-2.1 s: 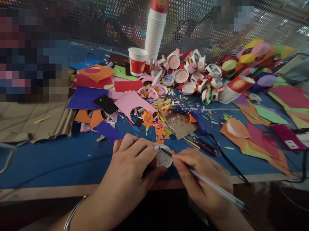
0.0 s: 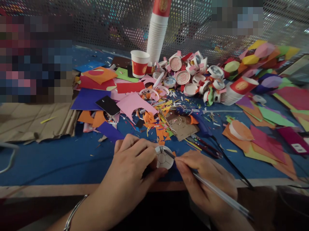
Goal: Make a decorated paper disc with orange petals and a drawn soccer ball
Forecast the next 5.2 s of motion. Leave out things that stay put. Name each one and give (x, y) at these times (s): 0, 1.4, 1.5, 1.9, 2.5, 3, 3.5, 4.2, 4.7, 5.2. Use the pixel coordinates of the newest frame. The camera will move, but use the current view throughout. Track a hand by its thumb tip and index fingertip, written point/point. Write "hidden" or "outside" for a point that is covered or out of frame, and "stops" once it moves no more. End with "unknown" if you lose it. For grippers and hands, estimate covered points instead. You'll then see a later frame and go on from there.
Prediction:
clear pen with black ends: (209, 184) (208, 192) (209, 193) (211, 190) (212, 196) (209, 190) (209, 191) (211, 192) (212, 193) (212, 195)
right hand: (182, 164)/(177, 167) (181, 165)/(176, 169) (181, 165)/(177, 171) (182, 164)/(178, 168) (183, 166)/(179, 173) (180, 161)/(176, 166) (180, 161)/(176, 166) (181, 164)/(176, 168) (183, 164)/(179, 169) (183, 163)/(180, 169)

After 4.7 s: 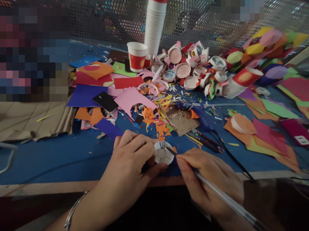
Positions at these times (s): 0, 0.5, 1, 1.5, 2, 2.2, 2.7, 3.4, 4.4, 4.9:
clear pen with black ends: (213, 187) (212, 190) (211, 191) (213, 186) (211, 192) (211, 193) (212, 189) (206, 193) (201, 195) (202, 192)
right hand: (182, 159)/(178, 165) (183, 158)/(180, 164) (183, 160)/(178, 167) (184, 160)/(181, 169) (183, 163)/(180, 172) (184, 161)/(180, 170) (183, 161)/(180, 169) (182, 160)/(178, 168) (177, 161)/(175, 167) (178, 160)/(175, 165)

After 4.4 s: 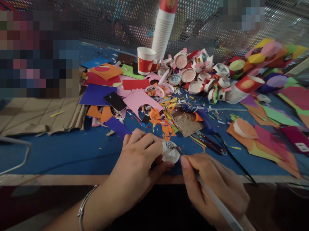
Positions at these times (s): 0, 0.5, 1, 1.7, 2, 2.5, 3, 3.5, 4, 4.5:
clear pen with black ends: (209, 190) (210, 187) (209, 185) (208, 182) (209, 181) (208, 180) (216, 183) (218, 184) stops
right hand: (185, 158)/(182, 164) (186, 157)/(182, 162) (187, 156)/(183, 162) (185, 154)/(181, 161) (184, 155)/(180, 158) (182, 155)/(179, 158) (190, 159)/(186, 162) (191, 159)/(186, 164) (191, 160)/(187, 165) (190, 162)/(185, 165)

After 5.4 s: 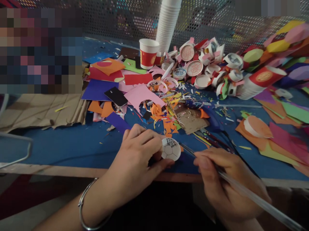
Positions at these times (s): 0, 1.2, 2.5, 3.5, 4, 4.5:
white paper disc with soccer ball drawing and orange petals: (170, 150) (177, 155) (175, 154) stops
clear pen with black ends: (238, 186) (249, 182) (224, 180) (227, 191) (226, 186) (221, 188)
left hand: (169, 157)/(156, 160) (171, 162)/(178, 146) (170, 157)/(169, 149) (170, 157)/(169, 151) stops
right hand: (199, 158)/(196, 158) (209, 161)/(206, 162) (191, 159)/(188, 159) (194, 165)/(190, 169) (191, 159)/(188, 164) (189, 163)/(185, 167)

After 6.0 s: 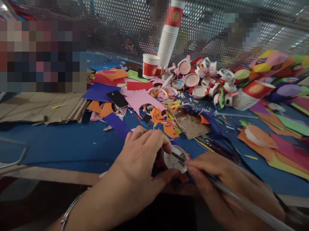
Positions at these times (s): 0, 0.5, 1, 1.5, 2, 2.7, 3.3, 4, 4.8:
white paper disc with soccer ball drawing and orange petals: (176, 159) (176, 160) (176, 160) (177, 160) (177, 160) (173, 139) (189, 96) (169, 101) (164, 135)
clear pen with black ends: (231, 194) (232, 198) (232, 190) (243, 162) (243, 155) (252, 139) (256, 90) (212, 99) (222, 103)
left hand: (172, 164)/(168, 156) (172, 164)/(169, 157) (174, 165)/(168, 156) (173, 165)/(170, 153) (173, 166)/(169, 155) (168, 151)/(166, 143) (184, 114)/(185, 71) (169, 90)/(173, 99) (164, 132)/(153, 120)
right hand: (193, 167)/(188, 171) (196, 172)/(191, 174) (194, 165)/(188, 169) (194, 148)/(193, 156) (189, 148)/(192, 156) (207, 124)/(202, 117) (202, 87)/(202, 78) (179, 96)/(179, 92) (189, 95)/(183, 95)

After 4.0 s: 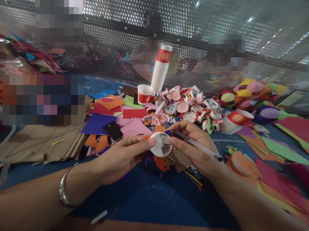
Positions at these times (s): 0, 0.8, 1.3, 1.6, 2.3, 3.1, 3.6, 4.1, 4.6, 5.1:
white paper disc with soccer ball drawing and orange petals: (161, 144) (157, 173) stops
clear pen with black ends: (197, 144) (204, 151) (198, 164) (195, 166) (193, 170) (193, 172) (192, 171) (192, 173) (192, 176) (192, 177)
left hand: (160, 139)/(163, 144) (157, 171)/(148, 155) (161, 191)/(160, 193) (149, 185)/(155, 191) (148, 187)/(157, 189) (147, 188)/(153, 196) (147, 189)/(152, 198) (147, 188)/(153, 196) (147, 189)/(152, 195) (149, 187)/(154, 193)
right hand: (169, 140)/(170, 131) (177, 139)/(173, 136) (171, 161)/(171, 167) (169, 164)/(169, 171) (168, 163)/(168, 171) (167, 167)/(166, 175) (167, 165)/(166, 172) (167, 166)/(165, 172) (165, 169)/(163, 174) (165, 170)/(163, 176)

